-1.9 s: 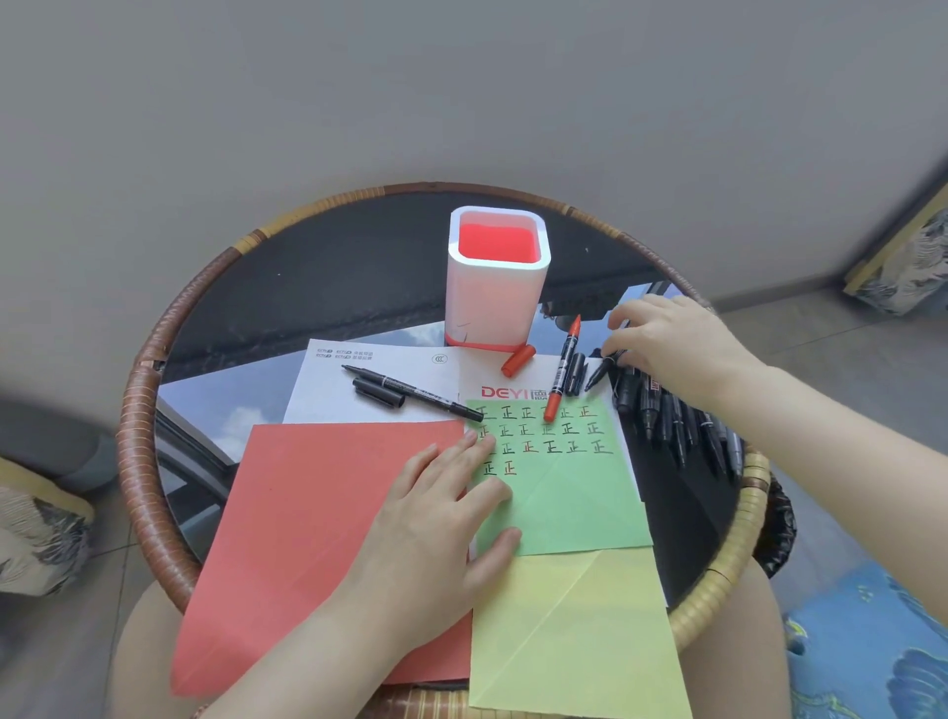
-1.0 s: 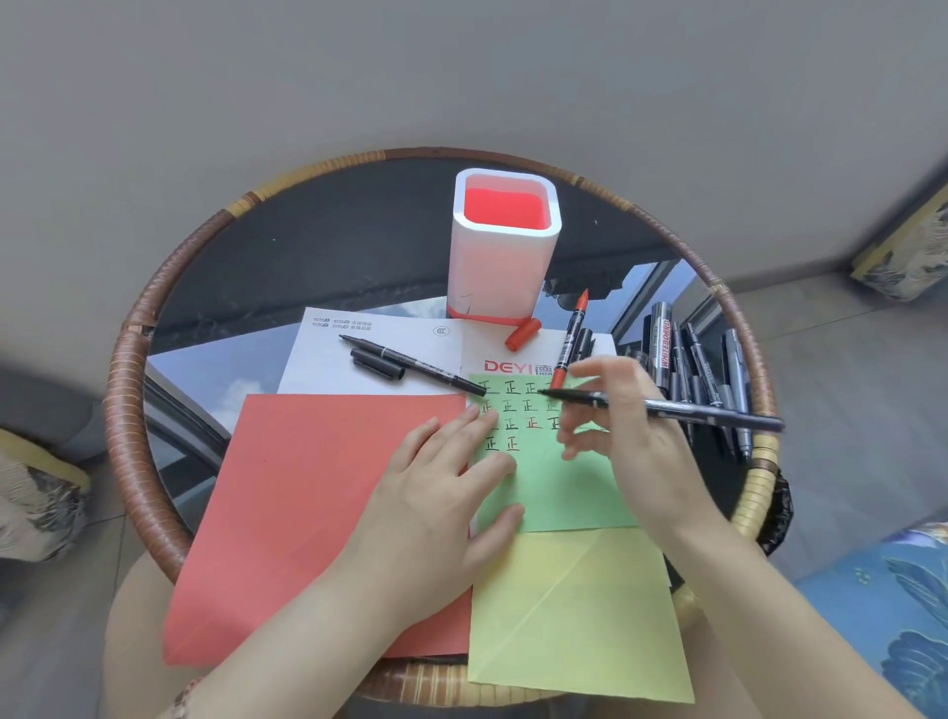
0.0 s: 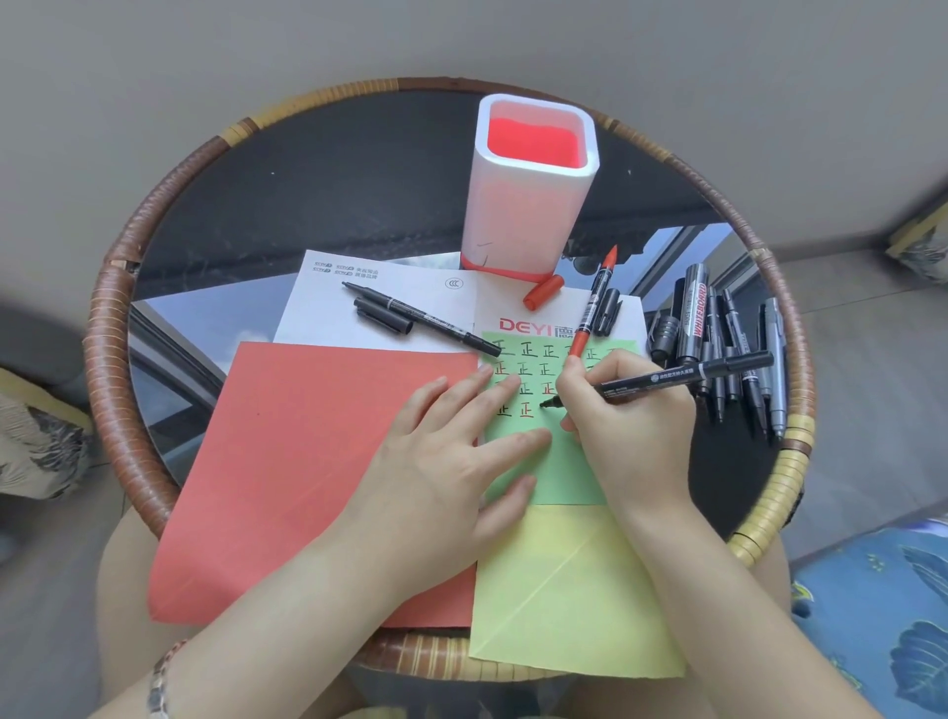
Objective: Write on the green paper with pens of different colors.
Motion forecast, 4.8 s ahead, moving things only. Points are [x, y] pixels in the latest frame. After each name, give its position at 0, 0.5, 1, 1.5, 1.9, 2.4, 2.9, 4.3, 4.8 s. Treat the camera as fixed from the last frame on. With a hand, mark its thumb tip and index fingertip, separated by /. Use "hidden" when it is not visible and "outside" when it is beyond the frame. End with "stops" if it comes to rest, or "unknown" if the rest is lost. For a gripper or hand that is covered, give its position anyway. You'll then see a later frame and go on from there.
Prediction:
black twin-tip marker: [659, 381] [665, 381] [669, 381] [663, 380] [714, 389] [689, 346] [642, 318] [630, 308] [630, 308]
thick black marker: [692, 316] [692, 316] [692, 316] [692, 316] [692, 316] [692, 316] hidden [695, 398] [686, 380]
left hand: [524, 475]/[535, 451] [525, 477]/[535, 450] [525, 477]/[535, 450] [525, 476]/[535, 449] [525, 475]/[533, 449] [542, 475]/[544, 443] [542, 472]/[558, 449] stops
right hand: [566, 358]/[572, 400] [574, 361]/[580, 405] [575, 362]/[581, 407] [578, 369]/[582, 408] [604, 336]/[612, 382] [668, 338]/[671, 325] [691, 297]/[650, 278] [571, 342]/[591, 358] [593, 363]/[613, 397]

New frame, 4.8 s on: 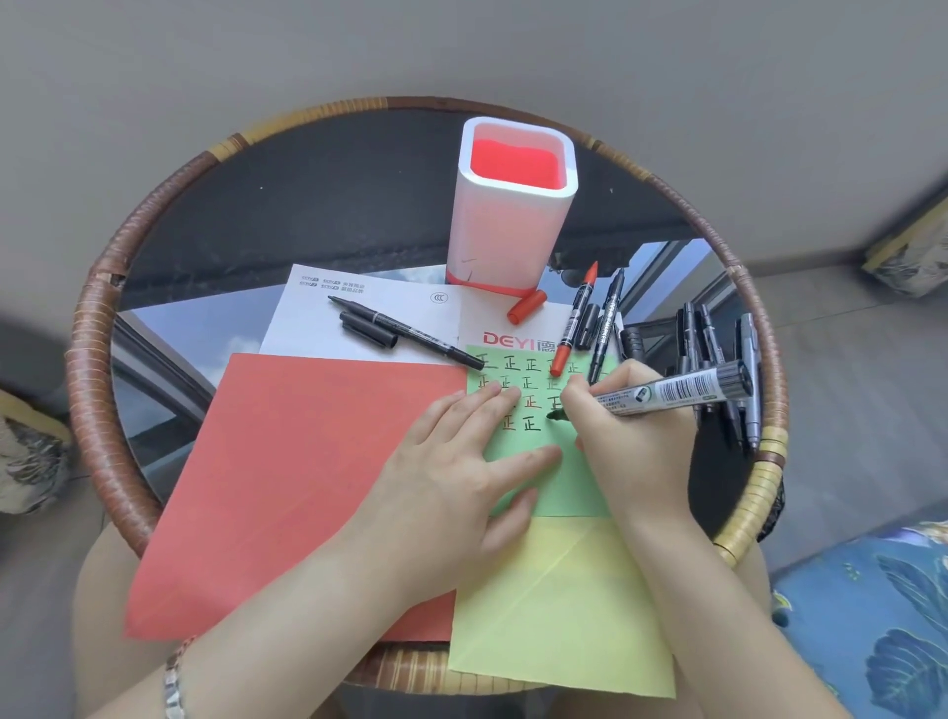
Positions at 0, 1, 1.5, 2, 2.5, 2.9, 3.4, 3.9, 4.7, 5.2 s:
thick black marker: [659, 394] [663, 400] [718, 431] [737, 392] [659, 357] [658, 347] stops
black twin-tip marker: [690, 348] [690, 348] [690, 348] [693, 356] [695, 362] [696, 364] [837, 296] [692, 389] [660, 397] [664, 396]
right hand: [573, 377]/[593, 410] [578, 386]/[601, 422] [607, 373]/[644, 402] [690, 411]/[691, 367] [692, 341]/[635, 306] [699, 339]/[715, 360] [742, 292]/[782, 322] [581, 345]/[599, 405] [578, 372]/[578, 414] [586, 380]/[591, 418]

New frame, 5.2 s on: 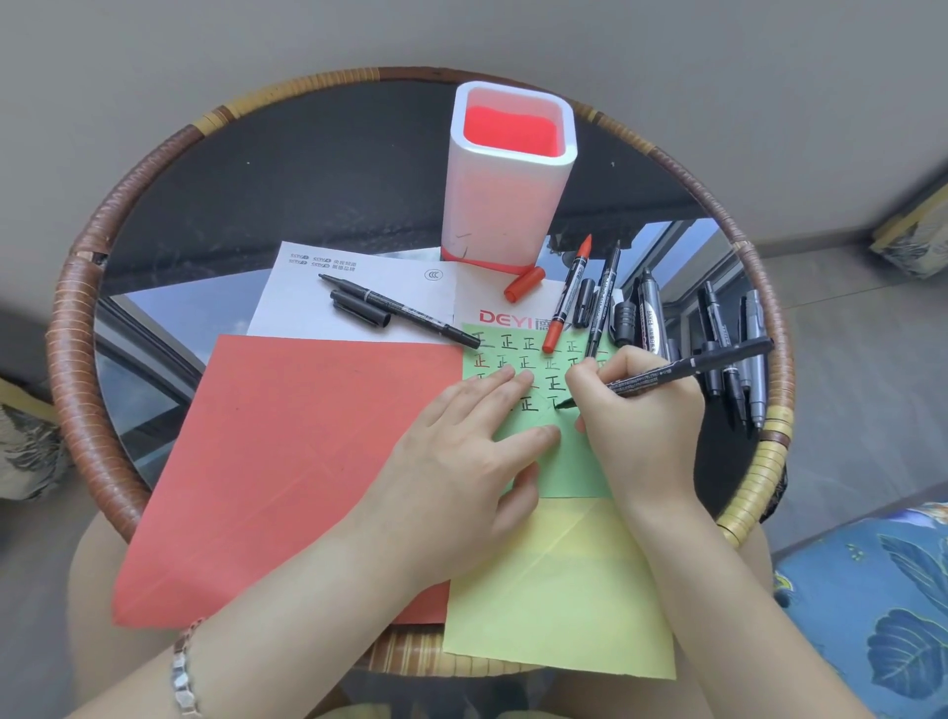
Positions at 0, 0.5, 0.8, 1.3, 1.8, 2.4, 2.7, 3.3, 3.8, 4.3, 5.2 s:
black twin-tip marker: [667, 374] [667, 374] [664, 376] [697, 378] [808, 441] [723, 353] [696, 327] stops
black twin-tip marker: [723, 353] [723, 353] [723, 353] [723, 353] [723, 353] [723, 353] [723, 353] [749, 330] [792, 377] [715, 381] [707, 381]
left hand: [521, 468]/[538, 445] [522, 465]/[537, 446] [520, 467]/[537, 444] [520, 466]/[538, 445] [521, 465]/[549, 439] [536, 458]/[557, 442] stops
right hand: [585, 359]/[591, 398] [583, 353]/[590, 397] [583, 361]/[591, 400] [602, 357]/[606, 399] [731, 385]/[683, 371] [743, 378]/[702, 338] [751, 335]/[735, 313] [725, 313]/[725, 297] [670, 326]/[654, 333] [618, 345]/[633, 398] [621, 361]/[631, 395]

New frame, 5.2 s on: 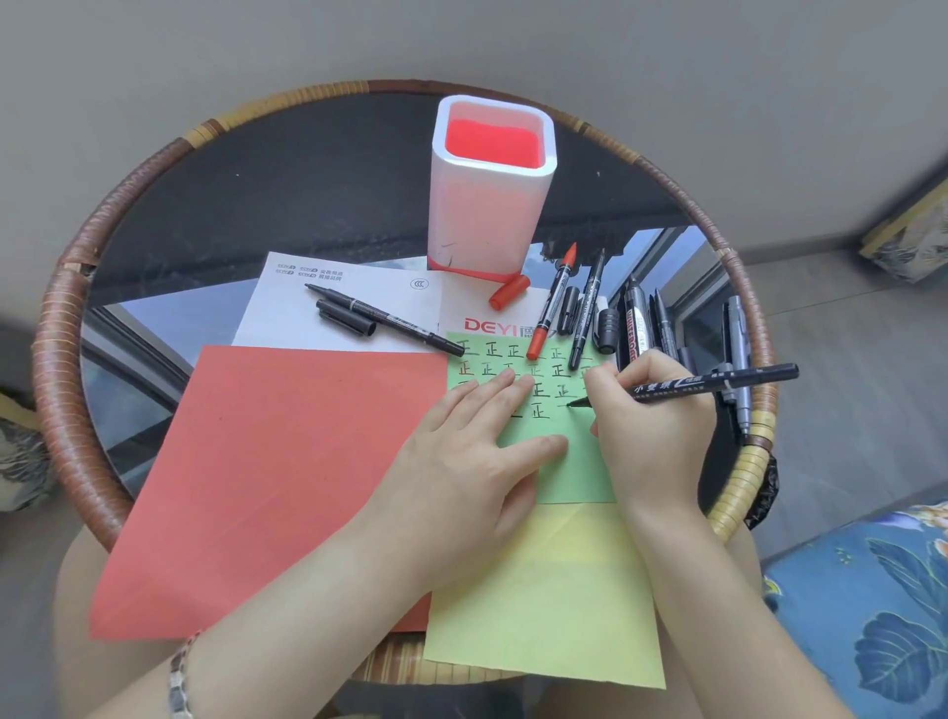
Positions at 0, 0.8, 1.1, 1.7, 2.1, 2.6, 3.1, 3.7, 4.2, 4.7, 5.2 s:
black twin-tip marker: [684, 387] [684, 388] [678, 389] [717, 397] [700, 443] [764, 362] [709, 336] stops
grey pen: [739, 365] [739, 365] [739, 365] [739, 365] [739, 365] [745, 366] [749, 366] [837, 430] [726, 393] stops
left hand: [521, 470]/[547, 451] [522, 468]/[548, 449] [520, 469]/[549, 448] [520, 469]/[546, 450] [528, 469]/[538, 459] [557, 481]/[566, 453] [560, 484]/[569, 455] stops
right hand: [603, 367]/[613, 401] [598, 371]/[611, 405] [593, 372]/[610, 399] [620, 364]/[631, 405] [614, 407]/[609, 371] [771, 406]/[721, 354] [742, 369]/[740, 336] [697, 348]/[706, 367] [631, 345]/[642, 411] [633, 358]/[637, 413] [644, 359]/[645, 410]

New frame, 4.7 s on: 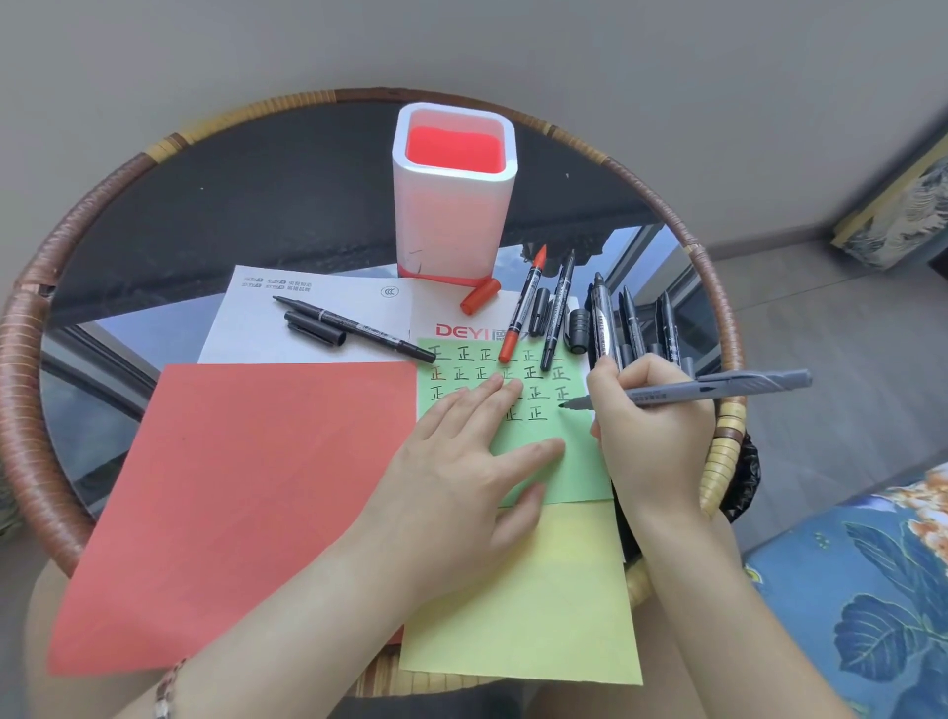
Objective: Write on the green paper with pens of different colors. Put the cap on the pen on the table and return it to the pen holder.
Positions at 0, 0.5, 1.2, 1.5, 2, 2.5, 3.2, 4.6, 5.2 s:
grey pen: [687, 391] [690, 391] [691, 389] [684, 388] [699, 388] [729, 427] [719, 420] [670, 388] [703, 390]
grey pen cap: hidden hidden hidden hidden hidden hidden hidden [495, 423] [559, 411]
left hand: [531, 483]/[546, 457] [532, 482]/[549, 456] [532, 483]/[547, 455] [532, 484]/[548, 455] [529, 482]/[545, 454] [530, 481]/[541, 456] [534, 462]/[552, 397] [522, 427]/[544, 417] [569, 408]/[564, 409]
right hand: [601, 356]/[607, 411] [610, 357]/[614, 408] [611, 366]/[617, 412] [600, 365]/[608, 411] [619, 379]/[627, 420] [654, 388]/[664, 362] [628, 406]/[682, 380] [637, 335]/[599, 393] [631, 341]/[601, 406]

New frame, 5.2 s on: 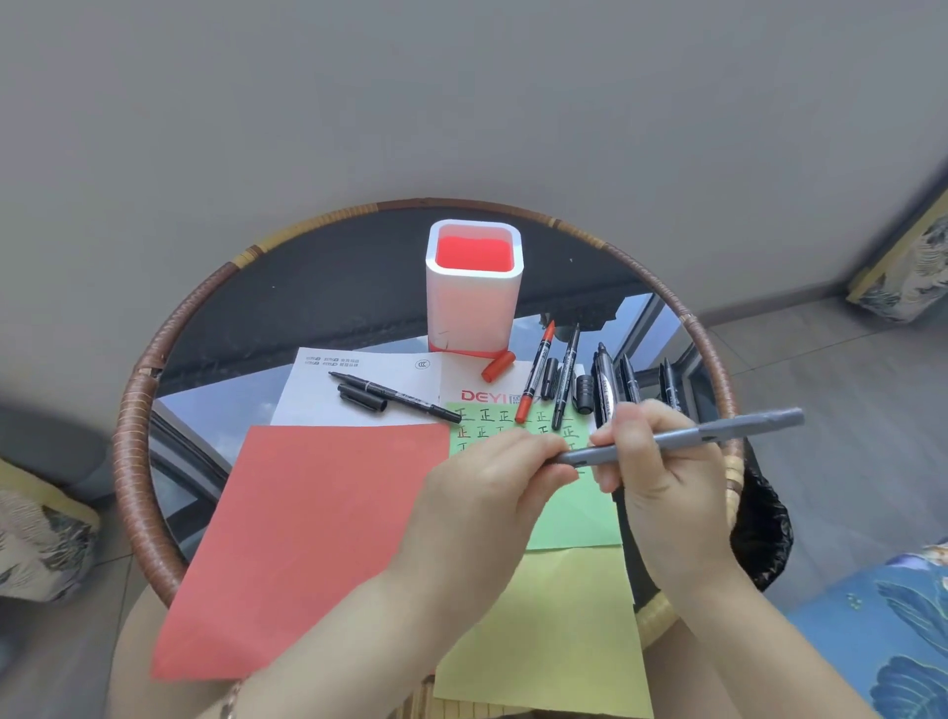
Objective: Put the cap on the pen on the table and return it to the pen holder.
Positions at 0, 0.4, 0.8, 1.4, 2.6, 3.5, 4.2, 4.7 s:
black twin-tip marker: [670, 387] [670, 387] [670, 387] [670, 387] [658, 371] [572, 412] [635, 404] [590, 392]
grey pen: [674, 440] [663, 294] [518, 206] [504, 261] stops
grey pen cap: [560, 460] [551, 303] [519, 194] [507, 249] stops
black pen cap: [658, 425] [658, 425] [658, 425] [658, 425] [493, 336] [453, 363] [548, 363] [526, 365]
left hand: [568, 458]/[566, 460] [495, 316]/[480, 262] [465, 265]/[461, 269] [523, 305]/[499, 225] [487, 309]/[514, 338] [452, 343]/[464, 351] [560, 360]/[543, 356] [536, 356]/[536, 353]
right hand: [611, 402]/[593, 455] [672, 269]/[667, 263] [504, 203]/[498, 209] [696, 412]/[702, 380] [664, 371]/[656, 367] [560, 429]/[553, 404] [583, 395]/[584, 384] [559, 390]/[558, 386]

